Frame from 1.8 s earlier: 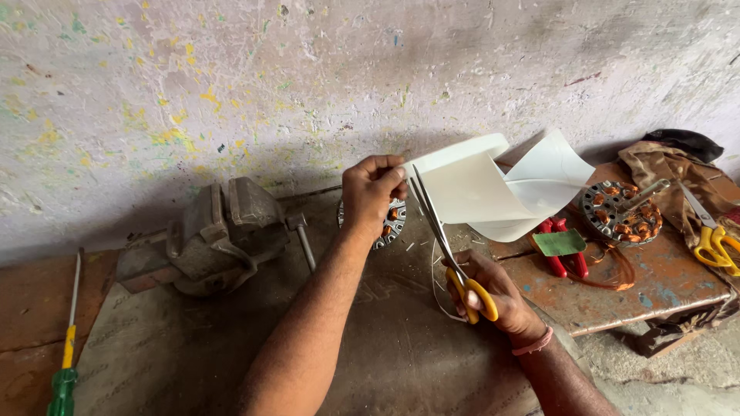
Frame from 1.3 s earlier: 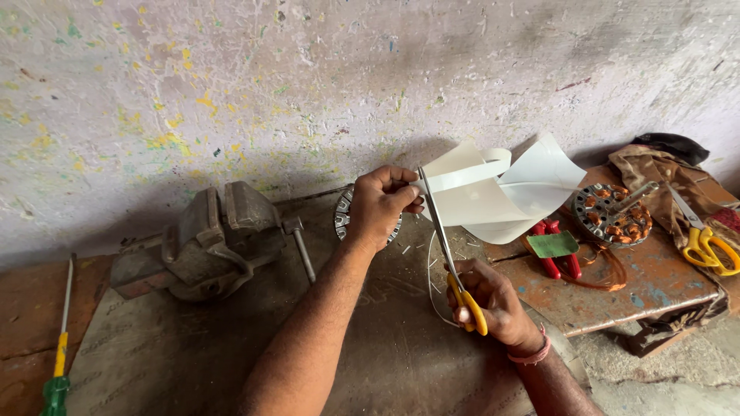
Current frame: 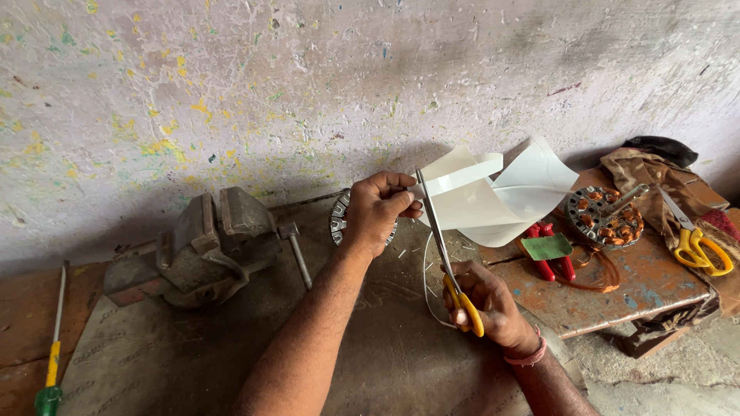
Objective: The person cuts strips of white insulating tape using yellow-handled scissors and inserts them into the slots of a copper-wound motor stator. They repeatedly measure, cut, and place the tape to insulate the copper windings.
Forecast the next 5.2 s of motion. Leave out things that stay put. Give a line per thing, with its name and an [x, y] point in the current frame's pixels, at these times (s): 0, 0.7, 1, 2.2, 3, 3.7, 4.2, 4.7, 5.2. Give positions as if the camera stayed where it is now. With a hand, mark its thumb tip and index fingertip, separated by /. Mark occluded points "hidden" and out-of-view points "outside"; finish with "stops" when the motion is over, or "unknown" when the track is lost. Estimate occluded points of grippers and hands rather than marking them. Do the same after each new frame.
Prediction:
yellow-handled scissors: [452, 281] [452, 282] [460, 278] [449, 279] [464, 278] [497, 303] stops
copper-wound motor stator: [354, 220] [354, 220] [354, 220] [354, 220] [354, 220] [354, 220] [354, 220] [360, 224] [370, 234]
long white insulating strip: [469, 174] [544, 202] stops
small white insulation piece: hidden [415, 190] [410, 194] [414, 195] [396, 180] [414, 196] [417, 212] [397, 201] [393, 209]
left hand: [409, 193]/[413, 186] [409, 193]/[413, 184] [406, 191]/[417, 181] [410, 188]/[405, 174] [393, 180]/[390, 172] [409, 201]/[415, 188] [411, 208]/[422, 186] [342, 176]/[349, 182] [382, 207]/[388, 198]
right hand: [453, 315]/[445, 273] [450, 317]/[446, 276] [462, 313]/[448, 269] [443, 317]/[442, 272] [465, 303]/[466, 261] [510, 333]/[509, 322] [424, 198]/[416, 199] [403, 203]/[403, 203] [402, 217]/[402, 214]

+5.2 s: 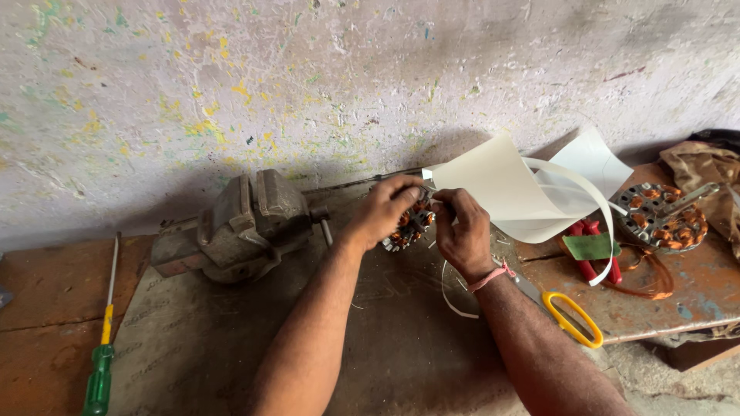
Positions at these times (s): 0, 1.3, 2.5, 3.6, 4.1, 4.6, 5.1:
copper-wound motor stator: [406, 220] [395, 214] [395, 215] [381, 207] [385, 207] [385, 206] [379, 208]
left hand: [419, 193]/[426, 184] [399, 191]/[398, 204] [405, 195]/[401, 210] [396, 189]/[391, 214] [400, 192]/[401, 210] stops
right hand: [439, 205]/[439, 201] [421, 224]/[411, 212] [427, 220]/[417, 204] [418, 221]/[410, 217] [422, 209]/[418, 209] [425, 214]/[413, 213] [427, 227]/[409, 218]

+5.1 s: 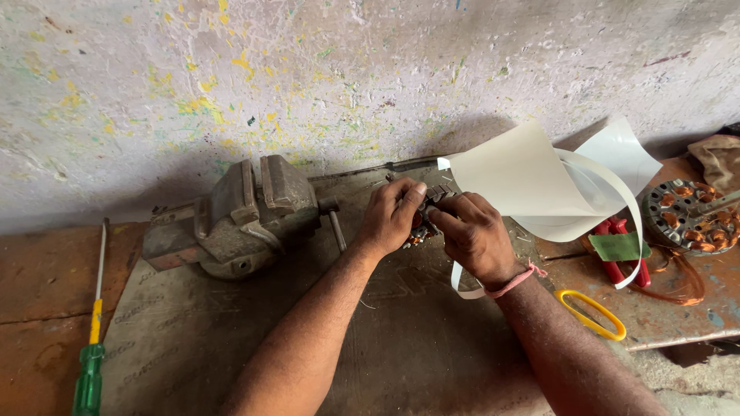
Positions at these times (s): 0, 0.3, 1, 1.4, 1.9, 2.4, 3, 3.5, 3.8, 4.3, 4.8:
right hand: [451, 225]/[433, 214] [449, 225]/[433, 216] [443, 228]/[432, 216] [448, 230]/[431, 214] [443, 229]/[430, 211] [449, 232]/[432, 209] [440, 212]/[435, 205] stops

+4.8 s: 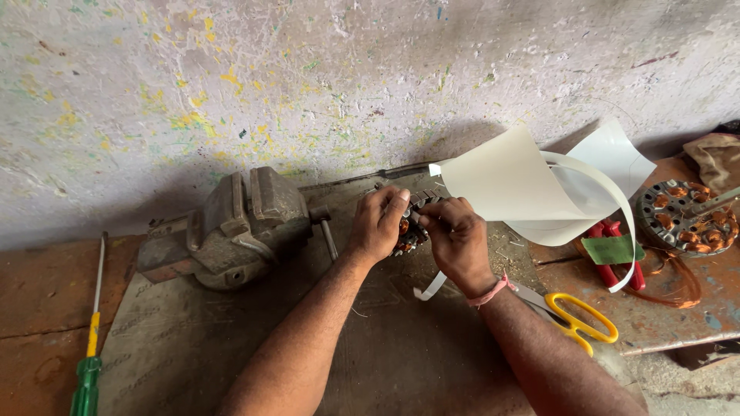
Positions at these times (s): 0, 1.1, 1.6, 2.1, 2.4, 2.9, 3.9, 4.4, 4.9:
right hand: [422, 217]/[422, 215] [421, 217]/[427, 215] [426, 217]/[425, 213] [429, 222]/[423, 215] [422, 218]/[426, 215] [425, 217]/[438, 220] [421, 222]/[432, 193] stops

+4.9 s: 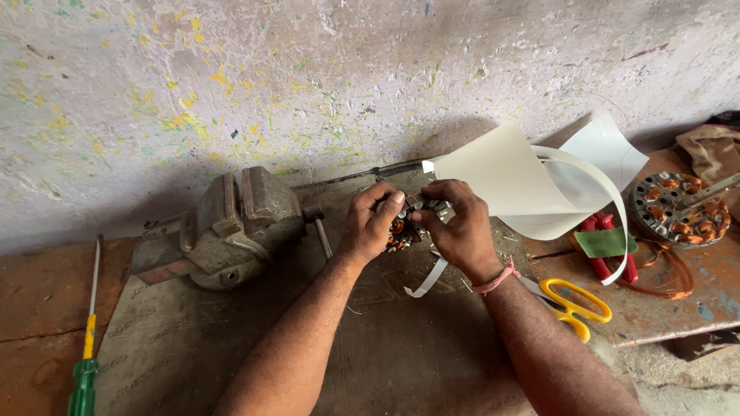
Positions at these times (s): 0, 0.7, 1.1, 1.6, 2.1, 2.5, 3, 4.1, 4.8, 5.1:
left hand: [401, 195]/[401, 207] [401, 196]/[402, 207] [400, 195]/[399, 209] [395, 195]/[392, 210] [401, 195]/[398, 203] [402, 195]/[400, 203] [402, 194]/[403, 202] [403, 193]/[404, 204] [407, 200]/[400, 163] [389, 187]/[383, 166]
right hand: [414, 216]/[425, 194] [416, 219]/[426, 192] [414, 217]/[427, 196] [418, 220]/[432, 197] [419, 221]/[419, 217] [423, 220]/[417, 219] [418, 218]/[431, 189] [419, 216]/[435, 188] [392, 241]/[417, 187] [395, 253]/[403, 207]

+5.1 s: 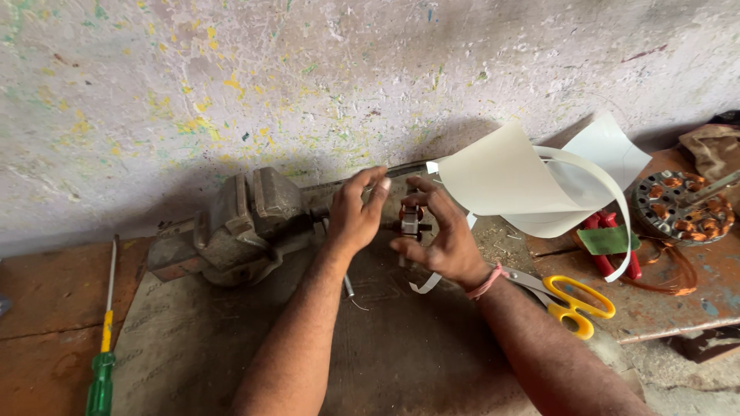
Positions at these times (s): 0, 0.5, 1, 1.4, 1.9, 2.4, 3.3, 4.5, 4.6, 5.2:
left hand: [390, 185]/[384, 165] [398, 194]/[407, 191] [396, 193]/[412, 189] [391, 190]/[406, 184] [391, 190]/[407, 185] [391, 189]/[406, 185] [396, 188]/[401, 198] stops
right hand: [395, 247]/[403, 203] [437, 209]/[438, 185] [438, 217]/[440, 188] [426, 216]/[432, 208] [424, 222]/[426, 211] [432, 220]/[432, 219] [418, 220]/[414, 204] [424, 222]/[416, 202] [423, 219]/[417, 198] [425, 228]/[411, 201]

